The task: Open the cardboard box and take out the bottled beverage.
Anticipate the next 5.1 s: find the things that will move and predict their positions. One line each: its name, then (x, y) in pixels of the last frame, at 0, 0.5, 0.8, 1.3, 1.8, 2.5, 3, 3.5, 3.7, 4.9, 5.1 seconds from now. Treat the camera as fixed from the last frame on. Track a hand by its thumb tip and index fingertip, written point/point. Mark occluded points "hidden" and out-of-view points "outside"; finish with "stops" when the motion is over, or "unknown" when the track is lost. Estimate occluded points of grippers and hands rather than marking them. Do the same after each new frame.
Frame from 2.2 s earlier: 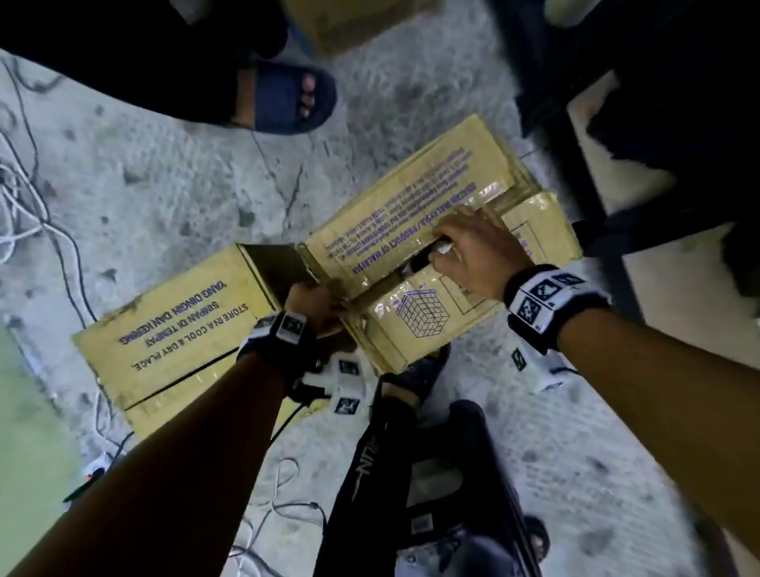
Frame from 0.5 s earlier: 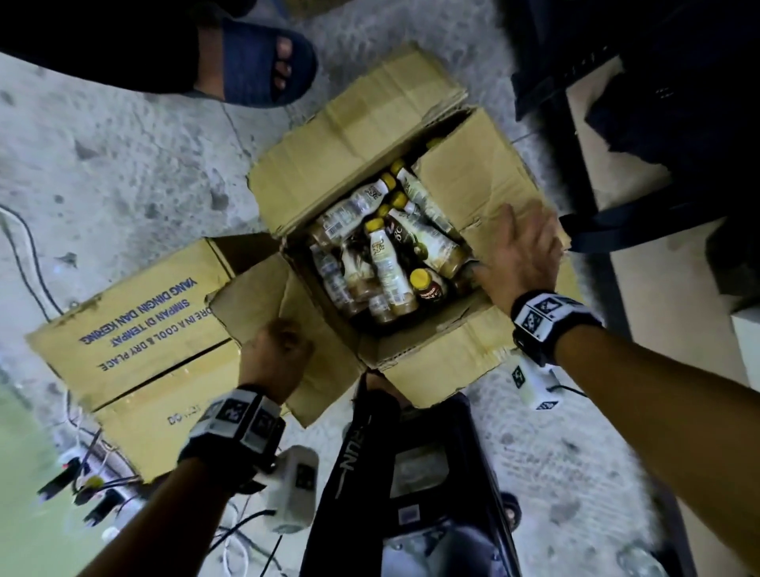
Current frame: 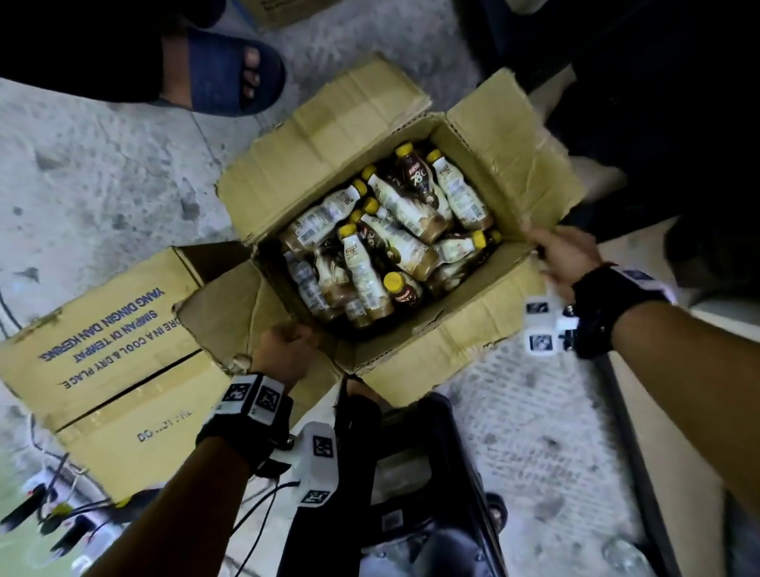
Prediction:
cardboard box of bottled drinks: (386, 238) (431, 292) (456, 288) (504, 331) outside outside outside stops
yellow-capped coffee bottle: (334, 274) (334, 274) (334, 274) (334, 274) (334, 274) (334, 274) (532, 393) (518, 448) (521, 541) hidden hidden
yellow-capped coffee bottle: (406, 205) (406, 205) (406, 205) (406, 205) (406, 205) (406, 205) (549, 426) (540, 524) outside hidden hidden
left hand: (315, 338)/(316, 339) (291, 301)/(289, 299) (347, 266)/(320, 253) (329, 237)/(320, 236) (458, 344)/(449, 337) (514, 405)/(512, 399) (568, 428)/(555, 381) (527, 474)/(540, 485) outside unknown
right hand: (522, 229)/(531, 237) (511, 363)/(511, 366) (504, 375)/(538, 398) (530, 347)/(538, 358) (641, 543)/(657, 570) (582, 560)/(575, 550) (573, 477)/(568, 477) (587, 570)/(572, 575) outside unknown

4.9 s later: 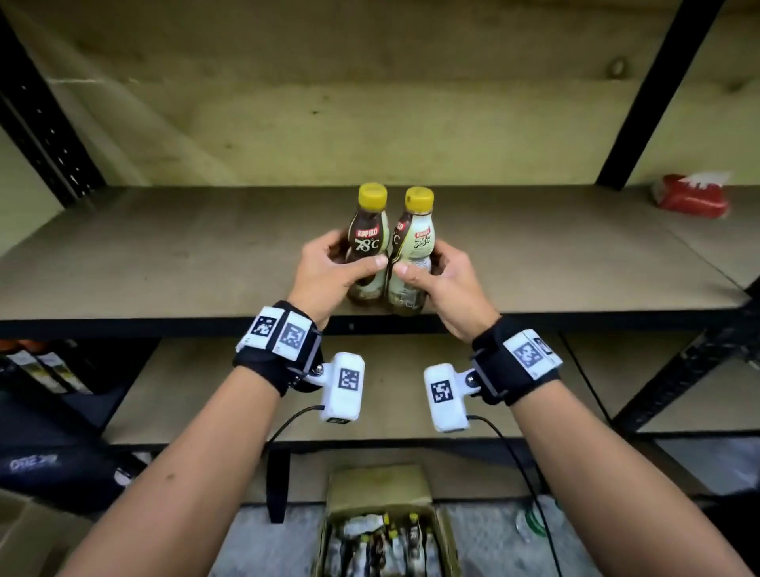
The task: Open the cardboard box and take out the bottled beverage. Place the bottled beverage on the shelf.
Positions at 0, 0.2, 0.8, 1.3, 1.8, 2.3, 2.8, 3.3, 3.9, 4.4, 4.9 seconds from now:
yellow-capped coffee bottle: (368, 244) (366, 247) (287, 240) (94, 184) (75, 141) (73, 148) stops
yellow-capped coffee bottle: (411, 251) (408, 250) (327, 243) (138, 190) (107, 154) (104, 149) stops
yellow-capped coffee bottle: outside outside outside outside outside outside outside outside outside (362, 554) outside
left hand: (384, 263)/(374, 237) (386, 262)/(371, 238) (307, 238)/(287, 217) (104, 179)/(88, 167) (70, 144)/(58, 129) (79, 162)/(75, 163) (230, 234)/(226, 229) (404, 460)/(400, 458) outside (370, 556)/(362, 569) (359, 575)/outside
right hand: (395, 270)/(397, 247) (396, 268)/(397, 246) (316, 265)/(322, 239) (130, 204)/(131, 188) (97, 159)/(109, 156) (104, 177)/(135, 156) (252, 252)/(266, 241) (424, 476)/(425, 461) outside (390, 549)/(394, 556) (385, 571)/(397, 574)

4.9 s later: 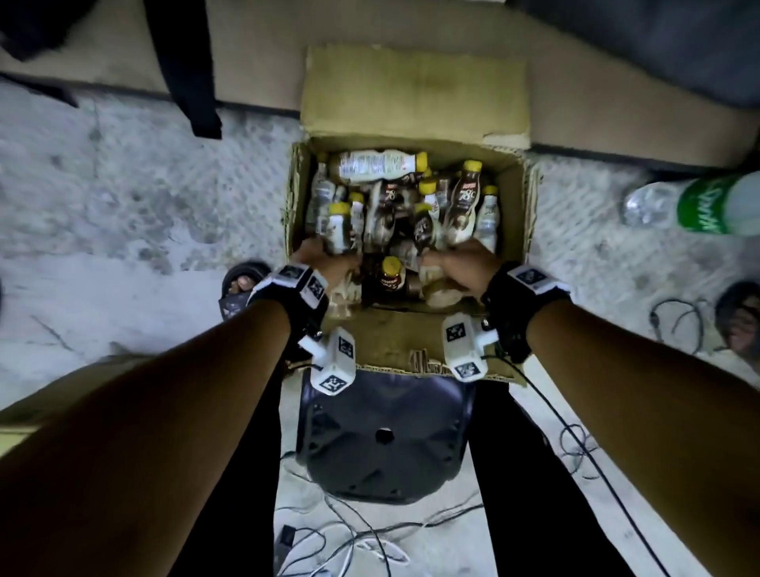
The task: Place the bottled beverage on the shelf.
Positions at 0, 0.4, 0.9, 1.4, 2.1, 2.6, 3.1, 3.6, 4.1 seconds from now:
yellow-capped coffee bottle: (341, 256) (324, 389) hidden hidden hidden hidden hidden hidden hidden
yellow-capped coffee bottle: (432, 256) (617, 448) hidden hidden hidden hidden hidden hidden hidden
left hand: (363, 256)/(343, 260) (398, 360)/(339, 325) unknown
right hand: (412, 259)/(429, 260) (533, 416)/(535, 416) unknown

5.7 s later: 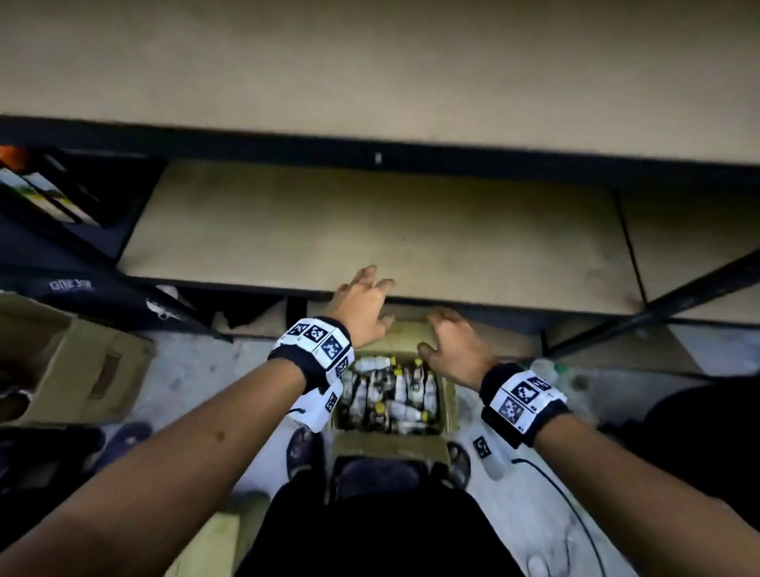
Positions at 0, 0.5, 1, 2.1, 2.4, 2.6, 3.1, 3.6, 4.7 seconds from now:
yellow-capped coffee bottle: (359, 400) (359, 400) (361, 396) (395, 408) (400, 376) (404, 294) outside (389, 13) outside
yellow-capped coffee bottle: (406, 412) (406, 412) (399, 411) (416, 438) (431, 394) (446, 311) (473, 22) (455, 25) outside
left hand: (391, 317)/(390, 280) (357, 429)/(352, 418) (364, 411)/(356, 411) (391, 439)/(386, 405) (399, 412)/(403, 363) (418, 325)/(418, 287) outside (421, 19)/outside outside
right hand: (420, 347)/(422, 323) (412, 434)/(416, 435) (409, 414)/(415, 416) (426, 451)/(417, 427) (431, 394)/(439, 370) (442, 300)/(448, 287) outside (440, 26)/outside outside

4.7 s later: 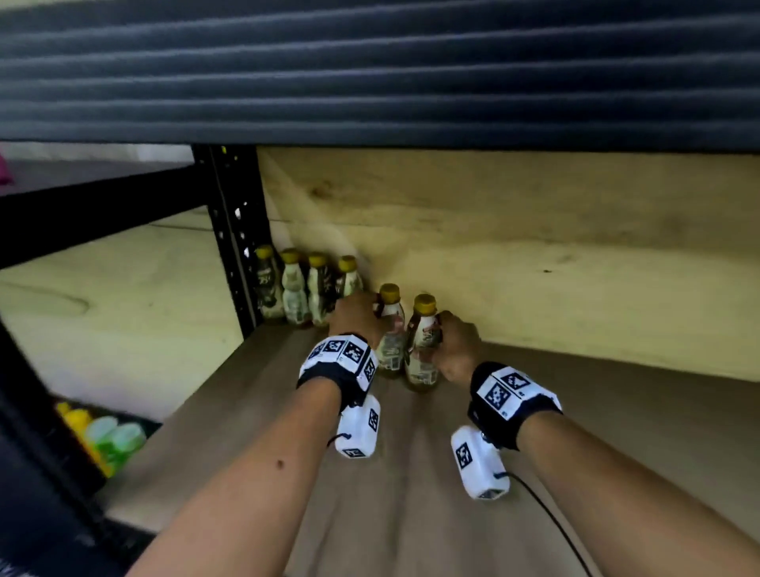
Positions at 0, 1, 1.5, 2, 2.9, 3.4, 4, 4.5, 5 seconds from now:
yellow-capped coffee bottle: (389, 330) (377, 297) stops
yellow-capped coffee bottle: (422, 343) (406, 297) stops
left hand: (403, 320)/(383, 314) (378, 318)/(371, 297) (568, 458)/(533, 403) outside outside outside outside outside outside
right hand: (414, 353)/(427, 330) (404, 336)/(440, 312) (650, 482)/(640, 417) outside outside outside outside outside outside

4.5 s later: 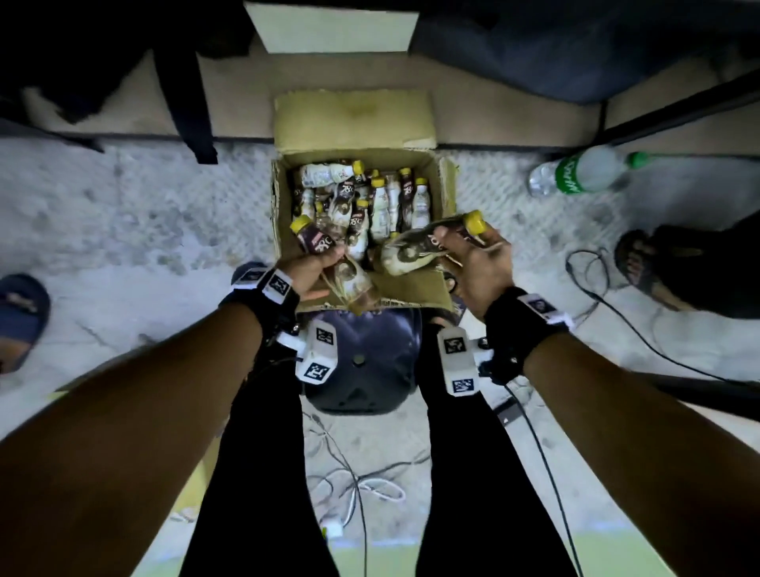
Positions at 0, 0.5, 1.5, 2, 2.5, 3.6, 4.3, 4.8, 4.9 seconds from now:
yellow-capped coffee bottle: (334, 263) (337, 320) hidden hidden hidden hidden hidden hidden hidden
yellow-capped coffee bottle: (430, 244) (552, 279) hidden hidden hidden hidden hidden hidden hidden
left hand: (347, 246)/(342, 248) (374, 284)/(353, 256) unknown
right hand: (435, 235)/(446, 228) (598, 218)/(578, 212) unknown

